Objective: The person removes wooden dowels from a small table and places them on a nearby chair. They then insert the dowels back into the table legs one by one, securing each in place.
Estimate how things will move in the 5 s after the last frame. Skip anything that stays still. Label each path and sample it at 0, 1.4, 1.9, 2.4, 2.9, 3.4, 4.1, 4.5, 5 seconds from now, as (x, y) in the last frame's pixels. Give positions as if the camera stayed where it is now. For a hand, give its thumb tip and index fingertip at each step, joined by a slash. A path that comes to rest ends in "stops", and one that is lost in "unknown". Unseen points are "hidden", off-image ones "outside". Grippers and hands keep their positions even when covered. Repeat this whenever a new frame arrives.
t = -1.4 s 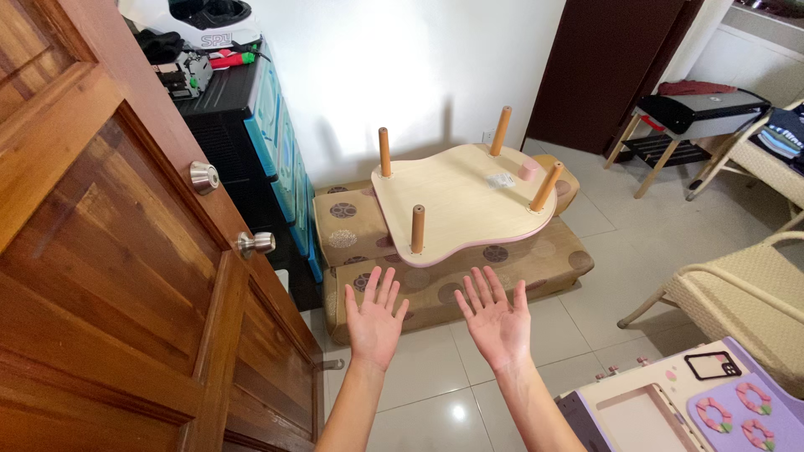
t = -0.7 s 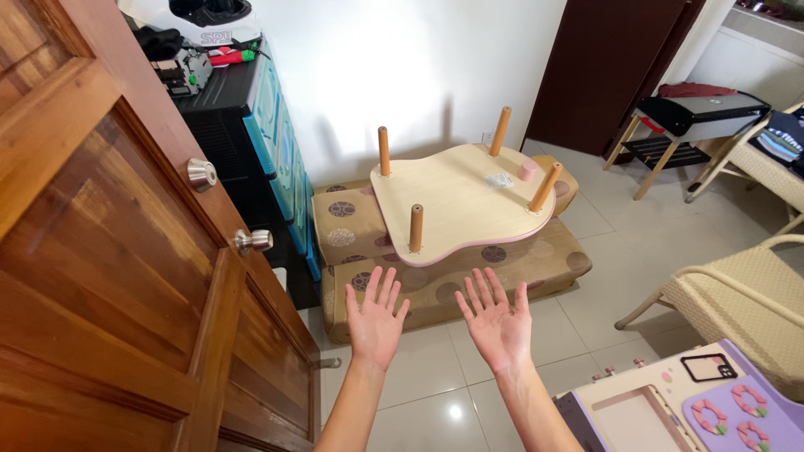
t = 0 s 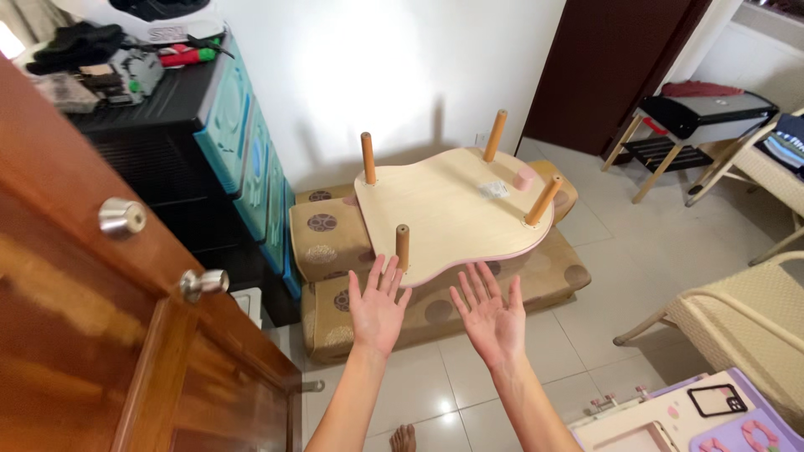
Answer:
wooden table leg: (368, 158) (368, 158) (387, 151) (398, 158) (369, 144) (386, 154) stops
left hand: (350, 272)/(384, 254) (393, 113)/(393, 119) (415, 202)/(410, 202) (399, 191)/(394, 189) (375, 154)/(368, 152) (391, 182)/(379, 154) stops
right hand: (517, 276)/(477, 261) (433, 101)/(423, 110) (385, 106)/(389, 93) (387, 104)/(393, 101) (362, 87)/(368, 85) (368, 94)/(376, 94) (373, 95)/(376, 92) (372, 86)/(378, 94) (377, 80)/(377, 93)

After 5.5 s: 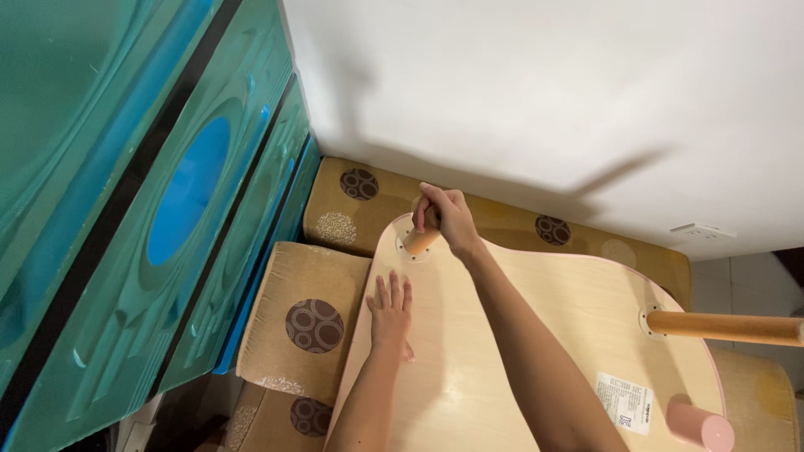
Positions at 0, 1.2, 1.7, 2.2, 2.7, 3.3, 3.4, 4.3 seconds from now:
right hand: (426, 184)/(422, 224) (410, 186)/(411, 213) (399, 199)/(408, 206) (419, 220)/(418, 206) (417, 187)/(420, 202) (426, 190)/(419, 201) (437, 180)/(422, 203) (441, 176)/(424, 209)

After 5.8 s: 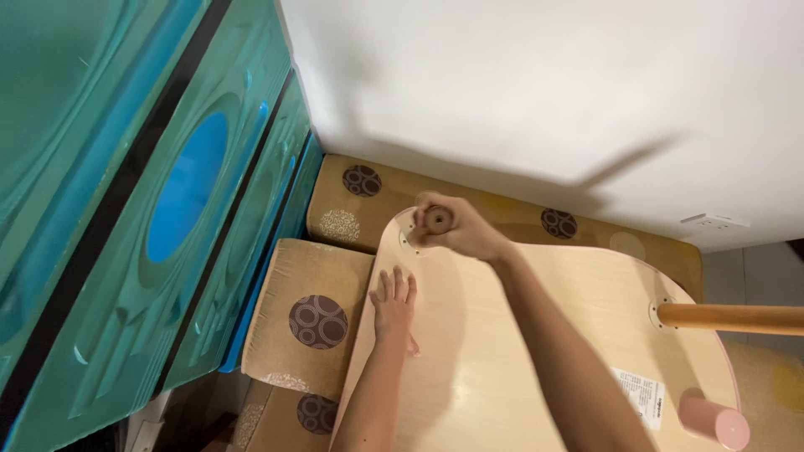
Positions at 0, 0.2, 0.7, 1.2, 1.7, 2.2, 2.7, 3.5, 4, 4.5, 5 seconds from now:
right hand: (415, 244)/(418, 225) (413, 233)/(425, 203) (439, 230)/(422, 218) (419, 233)/(442, 221) (415, 227)/(454, 223) (425, 236)/(455, 215) (423, 240)/(446, 229) (422, 216)/(424, 207) (436, 225)/(425, 198) (430, 219)/(411, 200) (436, 233)/(424, 200)

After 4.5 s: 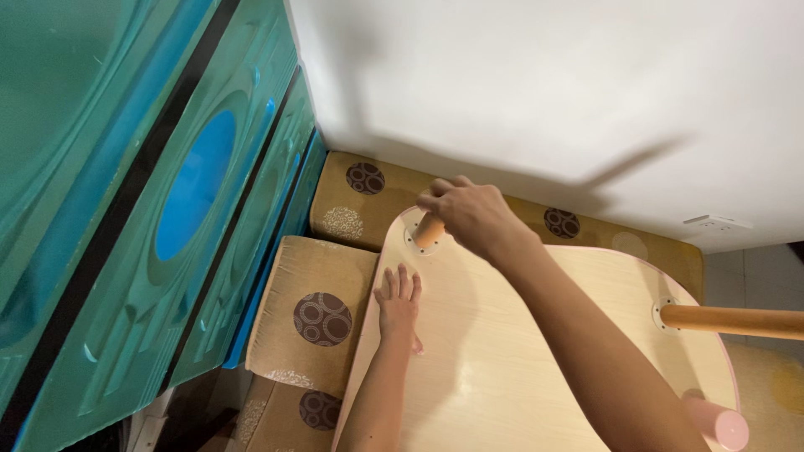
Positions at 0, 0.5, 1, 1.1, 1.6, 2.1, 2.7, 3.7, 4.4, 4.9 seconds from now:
right hand: (435, 218)/(416, 198) (441, 231)/(429, 197) (431, 225)/(453, 214) (436, 224)/(447, 213) (429, 224)/(453, 223) (438, 235)/(429, 196) (448, 233)/(412, 215) (429, 241)/(426, 204) (434, 240)/(440, 214) (438, 236)/(443, 201)

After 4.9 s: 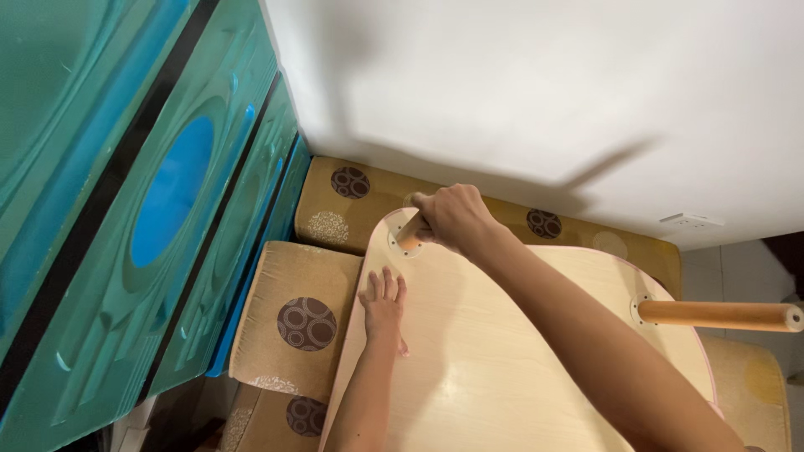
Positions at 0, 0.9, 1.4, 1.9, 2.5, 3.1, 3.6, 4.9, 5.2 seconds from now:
right hand: (418, 240)/(422, 205) (396, 216)/(396, 201) (384, 212)/(395, 191) (388, 236)/(414, 200) (388, 221)/(424, 209) (389, 237)/(422, 199) (416, 218)/(381, 203) (400, 255)/(399, 187) (409, 213)/(422, 205)

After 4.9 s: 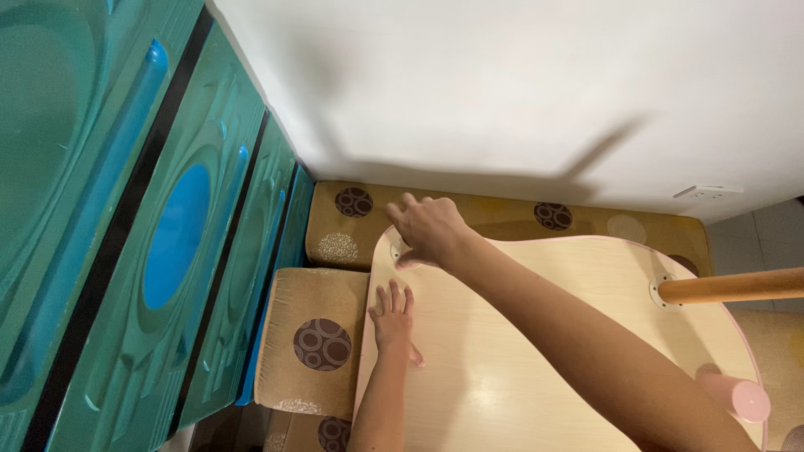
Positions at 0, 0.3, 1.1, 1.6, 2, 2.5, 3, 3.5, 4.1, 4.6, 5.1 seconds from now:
wooden table leg: (413, 242) (415, 242) (419, 239) (418, 239) (426, 238) (420, 240) (421, 238) (418, 242) (417, 241) (441, 288) (496, 367)
left hand: (418, 369)/(405, 286) (418, 368)/(406, 286) (417, 368)/(409, 285) (417, 366)/(408, 285) (417, 366)/(408, 284) (418, 367)/(409, 285) (419, 368)/(411, 286) (421, 368)/(410, 286) (410, 362)/(413, 286) (446, 335)/(430, 314) (501, 375)/(484, 335)
right hand: (401, 273)/(400, 210) (409, 234)/(423, 226) (424, 233)/(388, 211) (427, 245)/(397, 217) (420, 246)/(443, 234) (396, 228)/(422, 211) (414, 250)/(415, 209) (415, 238)/(401, 216) (406, 245)/(399, 222) (468, 292)/(444, 276) (532, 411)/(528, 395)

